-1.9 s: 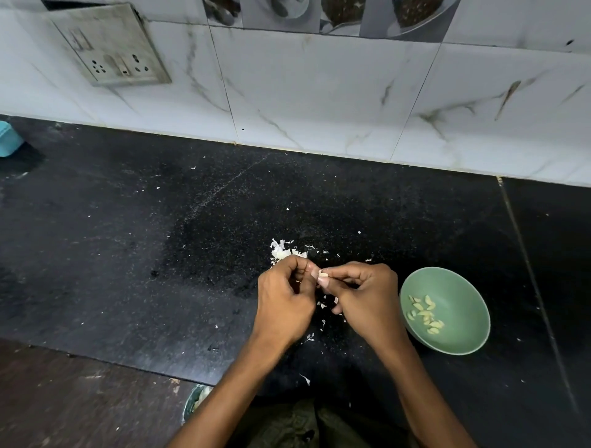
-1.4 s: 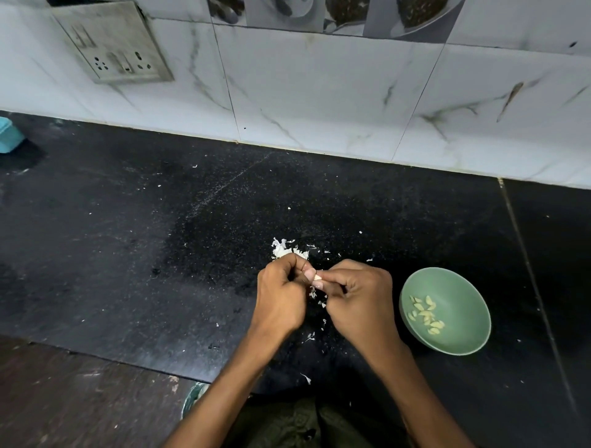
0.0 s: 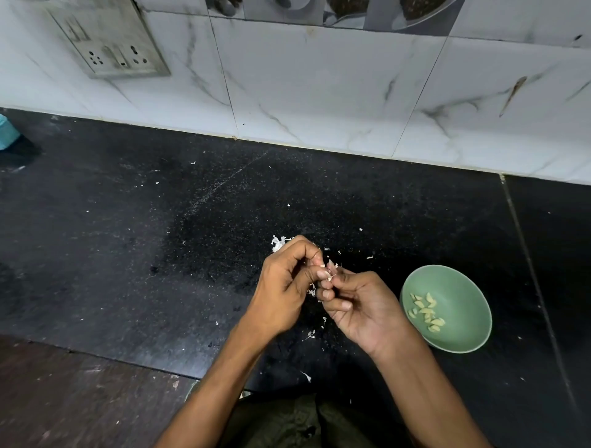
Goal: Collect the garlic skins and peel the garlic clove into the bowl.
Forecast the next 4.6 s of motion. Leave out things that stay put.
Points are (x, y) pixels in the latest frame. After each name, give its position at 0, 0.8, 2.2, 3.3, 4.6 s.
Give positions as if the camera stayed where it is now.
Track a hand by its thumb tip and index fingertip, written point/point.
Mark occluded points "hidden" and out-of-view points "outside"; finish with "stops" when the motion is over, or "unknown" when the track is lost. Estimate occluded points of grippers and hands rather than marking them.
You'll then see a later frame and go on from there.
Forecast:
garlic clove: (329, 274) (329, 260) (319, 260) (314, 301) (305, 308)
left hand: (321, 263)/(319, 268) (327, 258)/(319, 255) (316, 266)/(326, 267) (329, 312)/(331, 291) (299, 316)/(312, 318)
right hand: (323, 282)/(319, 273) (325, 266)/(322, 263) (325, 260)/(327, 263) (339, 299)/(325, 292) (300, 305)/(311, 320)

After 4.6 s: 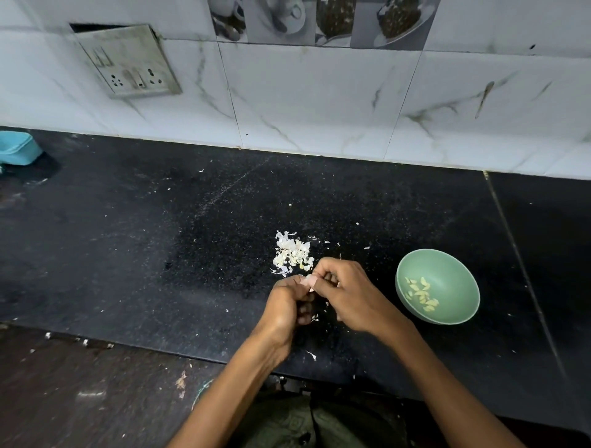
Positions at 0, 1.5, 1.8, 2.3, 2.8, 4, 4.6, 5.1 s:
garlic clove: (308, 281) (300, 264) (296, 262) (301, 254) (299, 258) (302, 255) stops
left hand: (303, 290)/(315, 288) (300, 270)/(295, 258) (298, 267)/(289, 259) (299, 259)/(293, 251) (302, 261)/(298, 254) (300, 256)/(300, 251) (300, 250)/(309, 251) (300, 254)/(304, 250)
right hand: (304, 277)/(313, 290) (306, 259)/(301, 261) (296, 259)/(304, 268) (304, 244)/(301, 254) (314, 238)/(311, 257) (302, 263)/(309, 271) (310, 256)/(310, 261) (312, 258)/(310, 262)

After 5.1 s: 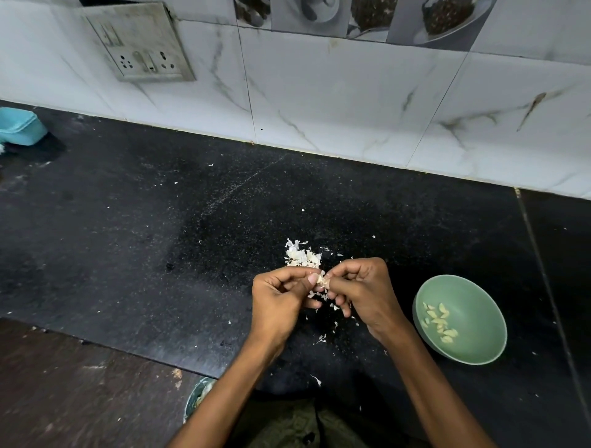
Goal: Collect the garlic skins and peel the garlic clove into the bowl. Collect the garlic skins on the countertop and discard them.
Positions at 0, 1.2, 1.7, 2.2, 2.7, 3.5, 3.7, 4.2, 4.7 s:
garlic clove: (320, 279) (303, 276) (322, 292) (382, 316) hidden hidden hidden hidden hidden
pile of white garlic skins: (303, 257) (303, 257) (303, 257) (303, 257) (303, 257) (310, 270) (304, 269) (320, 256) (320, 256)
left hand: (314, 276)/(319, 272) (297, 275)/(309, 276) (322, 296)/(322, 291) (366, 325)/(366, 311) (374, 332)/(381, 330) (262, 330)/(265, 320) (263, 334)/(268, 324) (282, 304)/(259, 278) (277, 252)/(260, 233)
right hand: (326, 281)/(325, 287) (327, 275)/(330, 283) (331, 282)/(326, 276) (383, 312)/(388, 305) (450, 320)/(446, 306) (297, 338)/(300, 297) (313, 300)/(317, 267) (345, 275)/(380, 263) (384, 237)/(386, 235)

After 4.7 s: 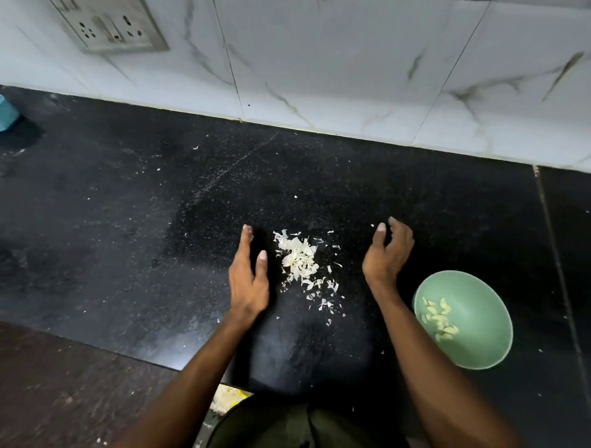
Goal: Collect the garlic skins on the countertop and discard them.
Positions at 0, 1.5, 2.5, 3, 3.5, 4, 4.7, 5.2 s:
pile of white garlic skins: (300, 260) (300, 260) (300, 260) (300, 260) (309, 296) (315, 295) stops
left hand: (264, 249)/(247, 226) (278, 239)/(268, 218) (255, 239)/(249, 219) (292, 274)/(292, 248) (300, 276)/(298, 248) (268, 277)/(263, 250) (288, 291)/(283, 263) (295, 297)/(291, 269)
right hand: (383, 227)/(386, 224) (327, 222)/(319, 219) (284, 197)/(279, 203) (345, 255)/(330, 253) (341, 309)/(376, 285) (355, 348)/(397, 317) (346, 336)/(383, 313) (344, 277)/(354, 259)

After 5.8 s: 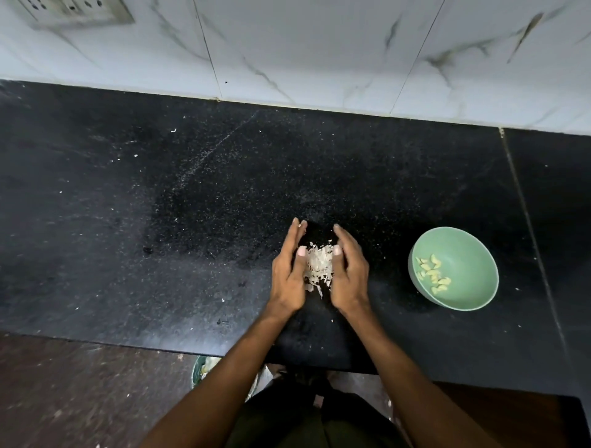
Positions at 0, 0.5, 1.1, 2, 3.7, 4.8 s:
pile of white garlic skins: (319, 264) (311, 253) (309, 267) (218, 359) hidden hidden
left hand: (304, 245)/(296, 221) (308, 239)/(304, 216) (297, 248)/(298, 233) (175, 363)/(176, 328) (194, 387)/(202, 376) (175, 389)/(174, 383)
right hand: (337, 244)/(336, 227) (316, 243)/(310, 229) (321, 252)/(313, 239) (222, 330)/(198, 327) (190, 373)/(196, 372) (172, 396)/(165, 389)

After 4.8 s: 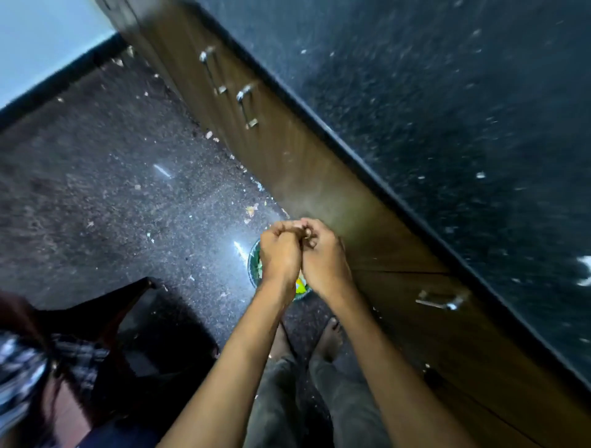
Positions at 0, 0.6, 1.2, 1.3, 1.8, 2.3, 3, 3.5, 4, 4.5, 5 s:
small garlic skin scraps: outside outside (582, 291) (573, 293) (531, 302) (454, 316) (453, 313) (446, 300) (435, 298) (438, 304) (441, 304)
left hand: (301, 235)/(308, 228) (517, 260)/(528, 259) (489, 316)/(529, 352) (481, 303)/(539, 339) (476, 302)/(524, 342) (481, 313)/(512, 351) (482, 314)/(509, 348) (461, 296)/(510, 325) (460, 291)/(494, 324) (447, 287)/(493, 318) (463, 299)/(498, 329)
right hand: (299, 238)/(291, 226) outside (562, 262)/(581, 209) (540, 303)/(549, 238) (555, 298)/(587, 243) outside outside (552, 287)/(552, 226) (550, 218)/(560, 176) outside/(561, 259) outside

